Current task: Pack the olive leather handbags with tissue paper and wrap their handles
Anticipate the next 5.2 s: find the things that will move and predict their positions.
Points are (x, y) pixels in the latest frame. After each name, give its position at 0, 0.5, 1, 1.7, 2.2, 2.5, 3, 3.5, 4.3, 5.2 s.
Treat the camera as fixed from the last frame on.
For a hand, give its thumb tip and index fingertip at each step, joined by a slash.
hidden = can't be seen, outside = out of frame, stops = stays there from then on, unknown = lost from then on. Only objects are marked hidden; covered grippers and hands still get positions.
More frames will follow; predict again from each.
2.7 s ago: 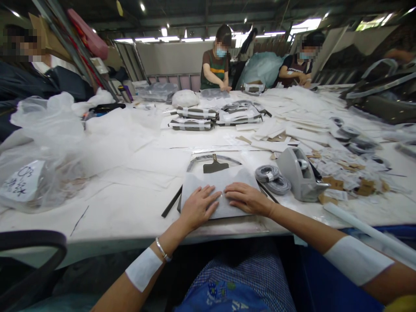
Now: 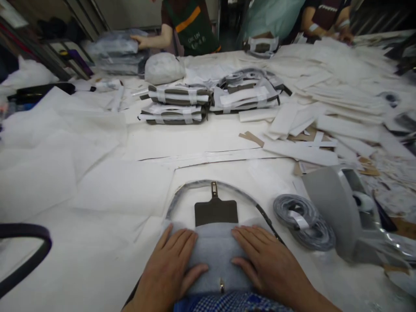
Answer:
olive leather handbag: (216, 247) (216, 247) (216, 247) (216, 247) (216, 280) outside outside outside outside outside
white tissue paper sheet: (216, 258) (215, 265) (217, 263) (216, 259) (225, 284) (230, 299) (227, 310) outside stops
left hand: (207, 266)/(199, 236) (204, 261)/(195, 252) (201, 257)/(195, 257) (208, 248)/(207, 237) outside/(226, 270) outside/(228, 277) outside/(227, 280) outside/(218, 299) outside outside
right hand: (235, 259)/(231, 235) (234, 254)/(239, 253) (233, 273)/(242, 256) (230, 244)/(235, 236) (228, 241)/(234, 232) (228, 243)/(232, 231) (211, 203)/(216, 197) (238, 305)/(210, 293) (219, 302)/(217, 298) (405, 302)/(377, 279)

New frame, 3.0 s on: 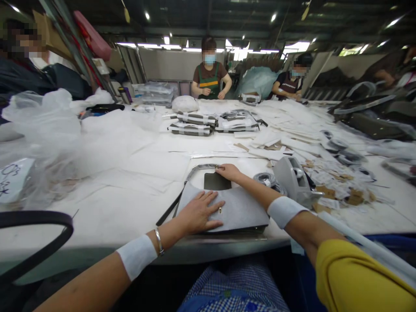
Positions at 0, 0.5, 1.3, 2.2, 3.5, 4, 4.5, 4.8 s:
flat white foam pad: hidden hidden hidden hidden (267, 149) (236, 148) (217, 193) (216, 185)
left hand: (222, 225)/(224, 202) (221, 226)/(220, 207) (217, 226)/(225, 223) (211, 223)/(226, 219) unknown
right hand: (216, 169)/(218, 170) (230, 204)/(216, 200) (220, 210)/(219, 211) (302, 194)/(295, 191) (262, 156)/(265, 153) (256, 152)/(247, 143) (231, 207)/(225, 193) (231, 201)/(223, 186)

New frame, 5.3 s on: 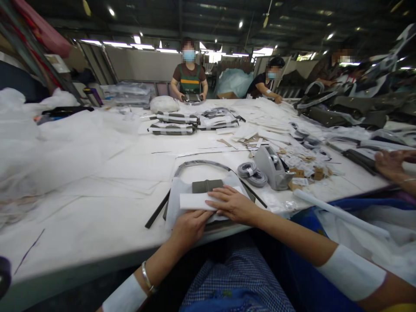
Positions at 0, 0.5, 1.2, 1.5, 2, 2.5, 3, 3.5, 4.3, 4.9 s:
flat white foam pad: (203, 202) (203, 204) (211, 203) (210, 200) (217, 198) (213, 197) (212, 197) (214, 196) (210, 199) (212, 200)
white foam tube: (341, 214) (341, 214) (341, 214) (333, 212) (232, 237) (232, 225) (226, 221) (221, 223) hidden hidden
left hand: (204, 219)/(214, 211) (204, 224)/(214, 216) (221, 226)/(221, 202) (211, 218)/(220, 203) (209, 213)/(220, 197) (211, 221)/(220, 199) (208, 220)/(220, 199) (210, 222)/(220, 200) (223, 215)/(231, 200) (221, 214)/(234, 202)
right hand: (218, 213)/(206, 203) (217, 213)/(206, 205) (299, 195)/(293, 187) (341, 217)/(339, 210) (253, 231)/(245, 222) (232, 227)/(221, 217) (256, 215)/(249, 209) (252, 214)/(252, 209) (246, 210)/(234, 201) (250, 213)/(248, 202)

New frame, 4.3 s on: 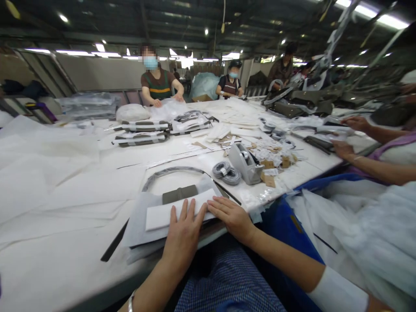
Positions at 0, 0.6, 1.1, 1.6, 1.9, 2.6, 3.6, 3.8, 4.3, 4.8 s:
olive leather handbag: (177, 208) (179, 211) (174, 214) (164, 209) (163, 208) (160, 207) (161, 205) (162, 203) (168, 204) (172, 206)
flat white foam pad: (181, 210) (182, 210) (175, 209) (158, 207) (156, 206) (154, 204) (154, 200) (158, 199) (168, 202) (175, 210)
coiled wrapped strap: (231, 176) (231, 176) (231, 176) (231, 176) (231, 176) (227, 191) (220, 164) stops
white paper strip: hidden hidden hidden hidden (243, 188) (238, 219) (209, 235) (208, 243) (205, 246) (205, 246)
left hand: (196, 224)/(203, 206) (195, 223)/(206, 207) (195, 227)/(199, 207) (176, 216)/(175, 198) (175, 212)/(173, 195) (172, 212)/(170, 194) (173, 210)/(172, 192) (173, 211)/(176, 193) (179, 215)/(190, 200) (190, 223)/(199, 209)
right hand: (220, 212)/(205, 206) (223, 215)/(223, 204) (213, 210)/(218, 199) (240, 191)/(237, 188) (240, 188)/(239, 189) (234, 203)/(230, 205) (195, 218)/(193, 197) (191, 209)/(186, 200) (219, 208)/(212, 187) (204, 210)/(202, 204)

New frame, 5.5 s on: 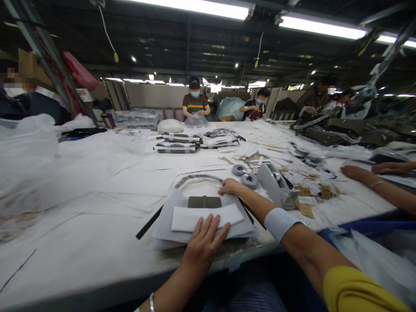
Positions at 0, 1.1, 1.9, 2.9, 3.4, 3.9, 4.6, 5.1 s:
white paper strip: (234, 258) (231, 213) (235, 223) (237, 233) (237, 232) (239, 259) (243, 254) (245, 263)
right hand: (219, 194)/(223, 192) (244, 233)/(227, 223) (246, 242)/(233, 233) (229, 214)/(226, 213) (249, 262)/(238, 255) (256, 286)/(239, 285) (256, 258)/(241, 258) (251, 270)/(244, 262)

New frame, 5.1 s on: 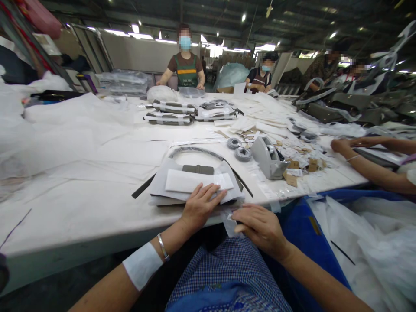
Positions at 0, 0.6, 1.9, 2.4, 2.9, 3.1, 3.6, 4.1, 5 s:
flat white foam pad: (198, 182) (198, 182) (205, 181) (206, 182) (207, 182) (200, 181) (197, 183) stops
white paper strip: (230, 218) (230, 217) hidden hidden (230, 211) (228, 205) (222, 187) stops
right hand: (235, 223)/(229, 217) (230, 204)/(223, 203) unknown

